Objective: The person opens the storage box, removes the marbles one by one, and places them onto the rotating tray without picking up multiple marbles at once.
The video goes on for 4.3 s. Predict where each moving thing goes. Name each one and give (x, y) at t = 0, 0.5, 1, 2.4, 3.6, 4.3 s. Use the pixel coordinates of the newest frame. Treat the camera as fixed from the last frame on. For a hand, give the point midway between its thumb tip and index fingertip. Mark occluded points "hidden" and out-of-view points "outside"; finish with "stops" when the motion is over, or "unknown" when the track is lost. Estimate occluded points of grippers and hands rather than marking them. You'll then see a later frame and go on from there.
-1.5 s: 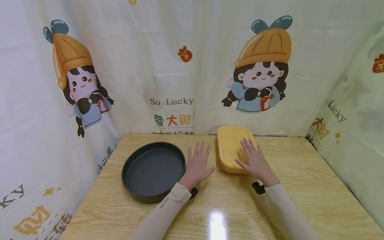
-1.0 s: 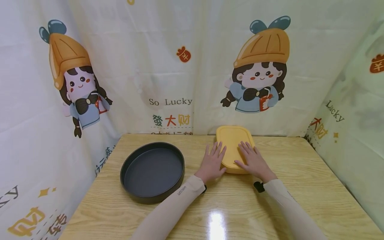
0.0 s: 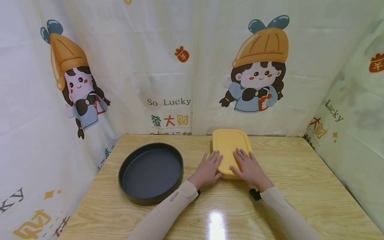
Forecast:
yellow plastic storage box: (229, 176) (224, 182) (222, 186) (217, 193) stops
yellow plastic lid: (232, 151) (227, 155) (223, 158) (223, 163) stops
right hand: (232, 161) (228, 166) (225, 170) (222, 177) (216, 189) (218, 190)

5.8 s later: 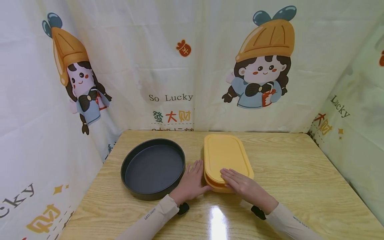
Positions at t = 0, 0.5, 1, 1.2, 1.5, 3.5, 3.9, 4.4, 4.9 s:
yellow plastic lid: (227, 158) (228, 156) (233, 145) (240, 143) (261, 136) (282, 163) stops
right hand: (224, 182) (226, 180) (242, 163) (254, 155) (287, 142) (316, 183) (317, 181) (306, 162) (283, 149)

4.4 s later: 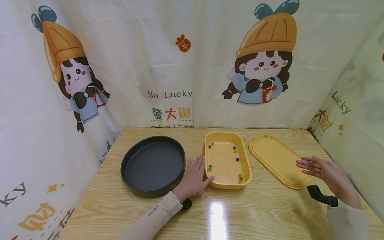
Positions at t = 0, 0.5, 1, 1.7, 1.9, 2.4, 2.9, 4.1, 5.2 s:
right hand: (307, 159) (285, 147) (270, 140) (248, 146) (248, 149) (247, 155) unknown

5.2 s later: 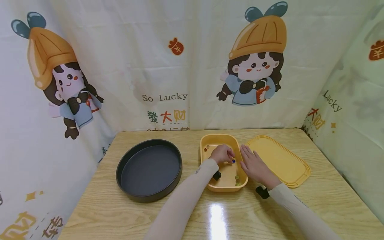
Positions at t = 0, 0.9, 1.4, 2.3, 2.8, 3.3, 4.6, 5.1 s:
dark blue marble: (233, 161) (234, 161) (233, 158) (229, 153) (215, 151) (190, 148) (160, 153) (159, 154)
left hand: (235, 162) (236, 163) (235, 160) (231, 156) (217, 154) (192, 149) (159, 155) (158, 156)

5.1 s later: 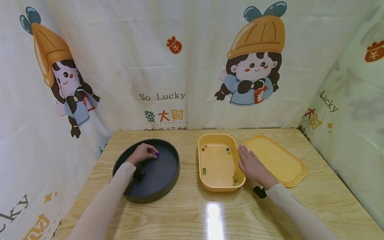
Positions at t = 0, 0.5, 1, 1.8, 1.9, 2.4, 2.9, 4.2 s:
left hand: (156, 156) (156, 157) (154, 154) (176, 142) (182, 141) (208, 137) (223, 141) (231, 153)

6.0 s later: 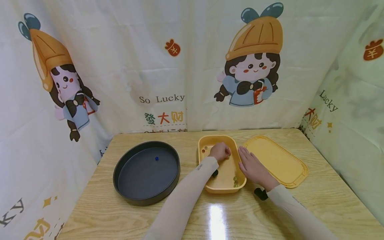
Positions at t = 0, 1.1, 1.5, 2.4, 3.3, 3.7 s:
yellow-green glass marble: hidden (231, 158) (231, 153) (229, 150) (190, 148) (169, 146)
left hand: (231, 157) (232, 160) (232, 154) (231, 153) (191, 149) (170, 147)

